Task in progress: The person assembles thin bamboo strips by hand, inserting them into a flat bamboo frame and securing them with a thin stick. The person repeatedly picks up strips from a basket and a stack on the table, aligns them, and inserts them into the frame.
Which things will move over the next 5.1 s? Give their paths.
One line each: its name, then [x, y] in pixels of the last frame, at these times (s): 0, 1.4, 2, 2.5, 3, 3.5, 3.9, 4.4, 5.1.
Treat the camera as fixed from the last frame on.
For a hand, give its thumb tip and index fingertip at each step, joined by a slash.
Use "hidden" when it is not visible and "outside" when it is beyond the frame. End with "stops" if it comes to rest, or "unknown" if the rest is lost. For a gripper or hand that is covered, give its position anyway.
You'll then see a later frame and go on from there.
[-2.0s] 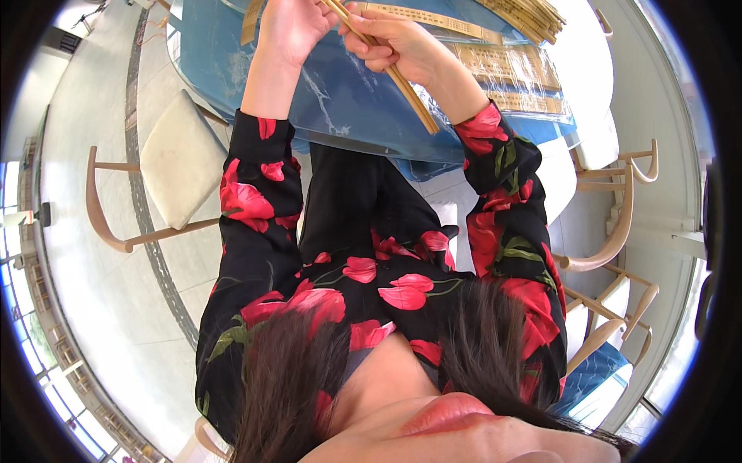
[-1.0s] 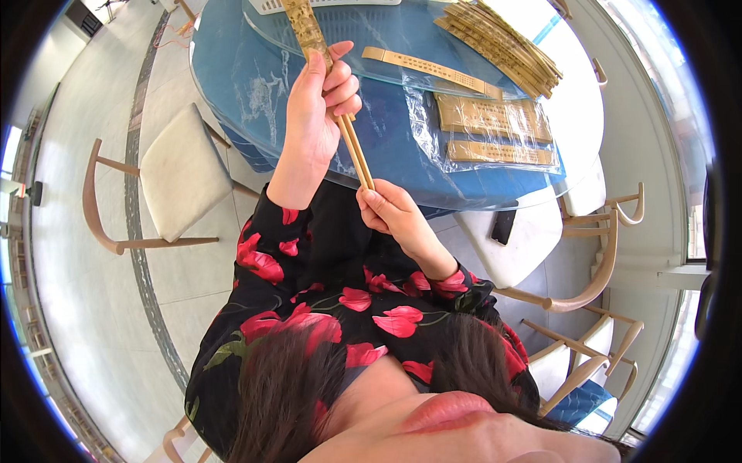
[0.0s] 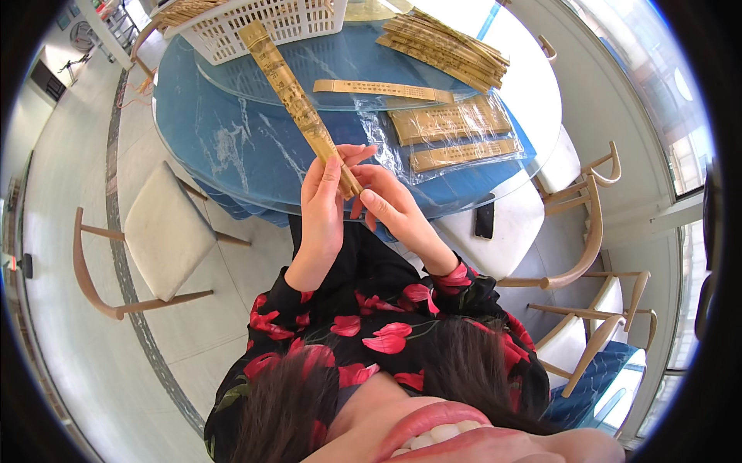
gold printed paper chopstick sleeve: [299, 106] [438, 43] hidden hidden hidden hidden hidden hidden hidden
gold printed paper chopstick sleeve: [385, 88] [385, 88] [374, 74] [340, 88] [273, 84] [269, 87] [309, 90] [337, 91] [355, 87]
pair of bamboo chopsticks: hidden hidden hidden hidden hidden hidden hidden [417, 73] [465, 88]
left hand: [330, 158]/[356, 150] [358, 181]/[369, 166] [361, 168]/[368, 157] [337, 94]/[336, 84] [338, 100]/[337, 94] [338, 101]/[338, 84] [344, 97]/[340, 93] [332, 91]/[333, 86] [368, 94]/[368, 89]
right hand: [357, 190]/[349, 178] [442, 47]/[445, 22] [394, 81]/[399, 81] [324, 48]/[324, 38] outside [171, 14]/[179, 10] unknown

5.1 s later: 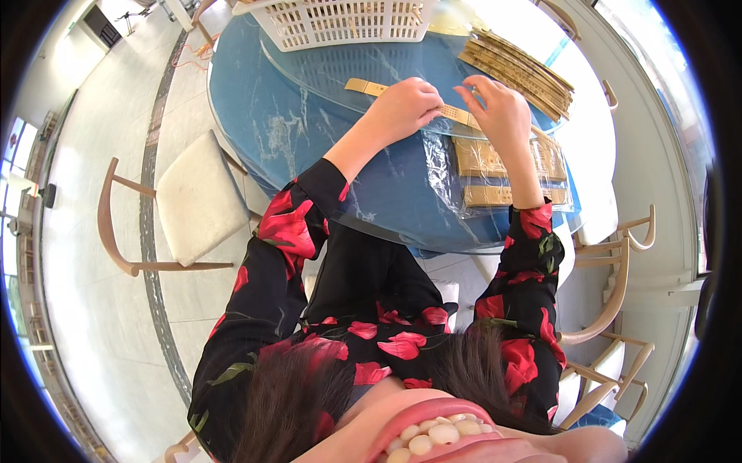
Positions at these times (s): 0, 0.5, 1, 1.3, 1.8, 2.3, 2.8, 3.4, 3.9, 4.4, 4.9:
gold printed paper chopstick sleeve: [429, 105] [435, 99] [372, 57] [340, 39] [387, 73] [355, 140] [343, 161] [332, 170] [325, 184] [329, 164] [338, 156]
pair of bamboo chopsticks: [533, 130] [525, 128] [529, 126] [458, 98] [488, 148] [465, 203] [478, 210] [429, 148] [481, 203] stops
left hand: [436, 111]/[437, 107] [428, 103]/[431, 97] [373, 77]/[381, 81] [388, 84]/[397, 78] [389, 72]/[385, 75] [392, 165]/[384, 164] [408, 184]/[415, 161] [407, 187]/[407, 164] [408, 183]/[406, 153] [416, 173]/[421, 146] [413, 174]/[420, 153]
right hand: [459, 91]/[471, 87] [460, 102]/[459, 102] [476, 69]/[485, 68] [430, 96]/[433, 99] [434, 95]/[431, 100] [414, 159]/[420, 165] [418, 171]/[424, 164] [407, 173]/[423, 163] [404, 170]/[413, 155] [416, 155]/[424, 161] [421, 161]/[427, 164]

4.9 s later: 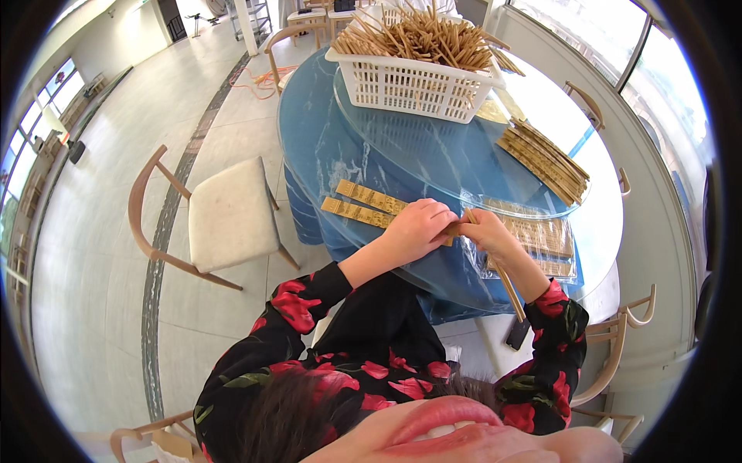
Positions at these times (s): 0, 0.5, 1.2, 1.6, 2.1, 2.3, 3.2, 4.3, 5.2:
gold printed paper chopstick sleeve: [394, 206] [397, 208] [404, 191] [451, 194] [436, 170] [429, 162] [398, 137] [421, 155] [418, 162]
pair of bamboo chopsticks: [497, 266] [500, 267] [500, 262] [492, 274] [427, 296] [424, 285] [411, 255] [414, 268] [409, 273]
left hand: [446, 237]/[457, 219] [448, 230]/[458, 214] [437, 219]/[456, 206] [444, 203]/[454, 185] [436, 198]/[448, 227] [431, 192]/[431, 220] [404, 173]/[417, 197] [409, 185]/[432, 192] [399, 206]/[411, 200]
right hand: [455, 227]/[459, 231] [462, 220]/[465, 226] [465, 221]/[454, 227] [464, 217]/[448, 215] [437, 222]/[434, 228] [428, 229]/[427, 220] [410, 232]/[399, 243] [416, 240]/[406, 251] [409, 247]/[395, 258]

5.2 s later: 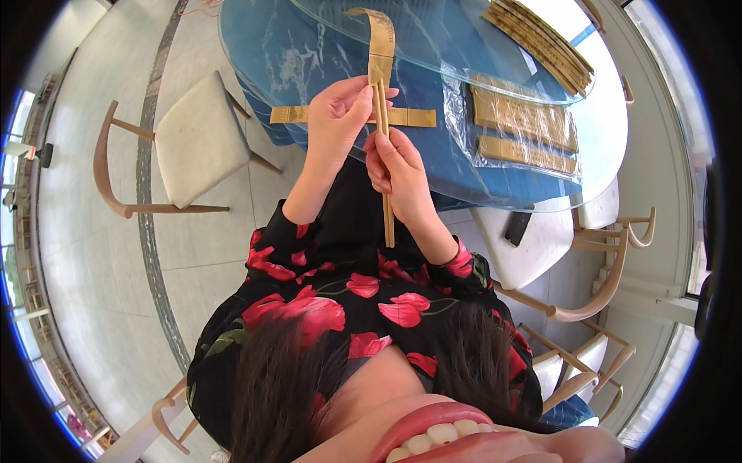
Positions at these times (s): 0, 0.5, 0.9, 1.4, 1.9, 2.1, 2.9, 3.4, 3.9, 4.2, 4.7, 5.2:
gold printed paper chopstick sleeve: [381, 32] [394, 59] [361, 32] [368, 32] [368, 44] [375, 63] [541, 42] [538, 35] hidden hidden hidden hidden
pair of bamboo chopsticks: [386, 164] [394, 176] [377, 170] [386, 143] [390, 158] hidden hidden hidden hidden hidden hidden hidden
pair of bamboo chopsticks: hidden hidden hidden hidden hidden hidden hidden hidden hidden hidden outside [415, 54]
left hand: [364, 86]/[379, 77] [376, 115]/[389, 109] [351, 40]/[378, 51] [369, 56]/[406, 67] [369, 68]/[403, 81] [381, 93]/[408, 112] [395, 153]/[411, 150] [350, 37]/[355, 33] outside outside unknown
right hand: [383, 133]/[367, 148] [397, 125]/[381, 140] [379, 138]/[359, 154] [388, 166]/[378, 189] [390, 172]/[385, 171] [392, 167]/[395, 173] [566, 65]/[556, 67] [533, 41]/[534, 30] [473, 56]/[466, 41] [471, 57]/[461, 48] [470, 57]/[461, 49] [409, 73]/[424, 23]

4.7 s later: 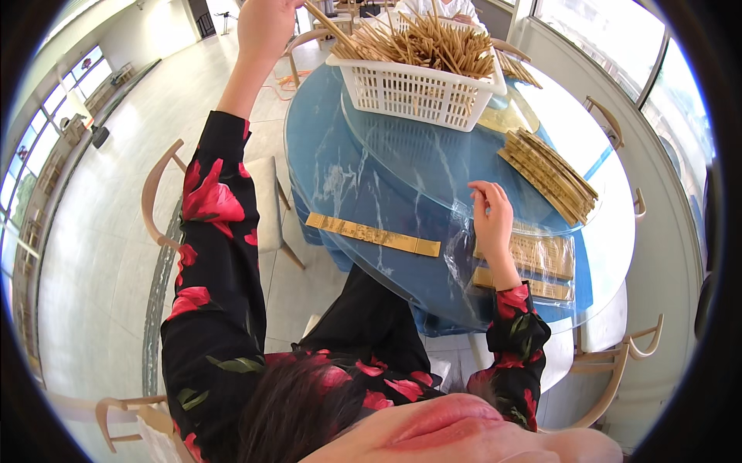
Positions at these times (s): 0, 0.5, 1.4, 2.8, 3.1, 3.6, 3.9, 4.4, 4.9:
gold printed paper chopstick sleeve: [372, 235] [372, 235] [370, 219] [365, 223] [370, 223] [368, 231] [362, 225] [368, 226] [378, 232]
pair of bamboo chopsticks: [330, 25] [424, 193] [477, 252] [438, 280] [444, 283] [445, 287] [457, 301] [457, 316] [456, 291]
left hand: outside [375, 162]/[380, 153] [395, 238]/[408, 228] [399, 254]/[416, 245] [407, 267]/[425, 249] [409, 270]/[422, 256] [404, 259]/[415, 244] [404, 264]/[418, 252] [415, 259]/[423, 240]
right hand: [479, 193]/[472, 185] [419, 208]/[435, 166] [465, 199]/[454, 212] [414, 262]/[417, 261] [423, 260]/[428, 261] [422, 262]/[424, 267] [441, 281]/[427, 284] [442, 290]/[427, 287] [435, 266]/[436, 267]

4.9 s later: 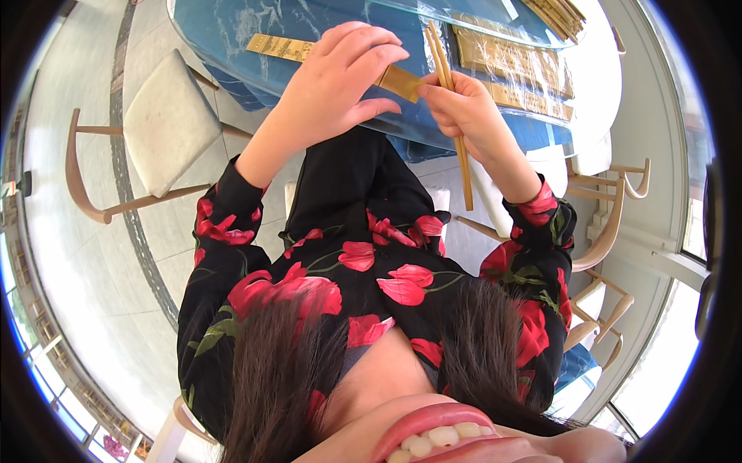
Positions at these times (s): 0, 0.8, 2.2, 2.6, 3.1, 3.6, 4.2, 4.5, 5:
gold printed paper chopstick sleeve: [330, 59] [327, 74] [314, 53] [310, 49] [322, 54] [325, 26] outside [337, 11] [304, 9]
pair of bamboo chopsticks: [453, 113] [415, 155] [417, 170] [421, 172] [414, 175] [387, 170] [332, 105] [369, 131] [371, 141]
left hand: [392, 81]/[397, 55] [386, 100]/[391, 97] [358, 94]/[371, 79] [356, 102]/[373, 88] [368, 111]/[386, 101] [359, 55]/[404, 53] [285, 12]/[324, 13] [344, 69]/[384, 63] [311, 23]/[354, 9]
right hand: [419, 87]/[418, 87] [393, 121]/[392, 121] [404, 136]/[371, 138] [408, 137]/[369, 140] [403, 136]/[370, 136] [379, 104]/[370, 100] [360, 178]/[358, 197] [367, 152]/[362, 170] [368, 161]/[357, 171]

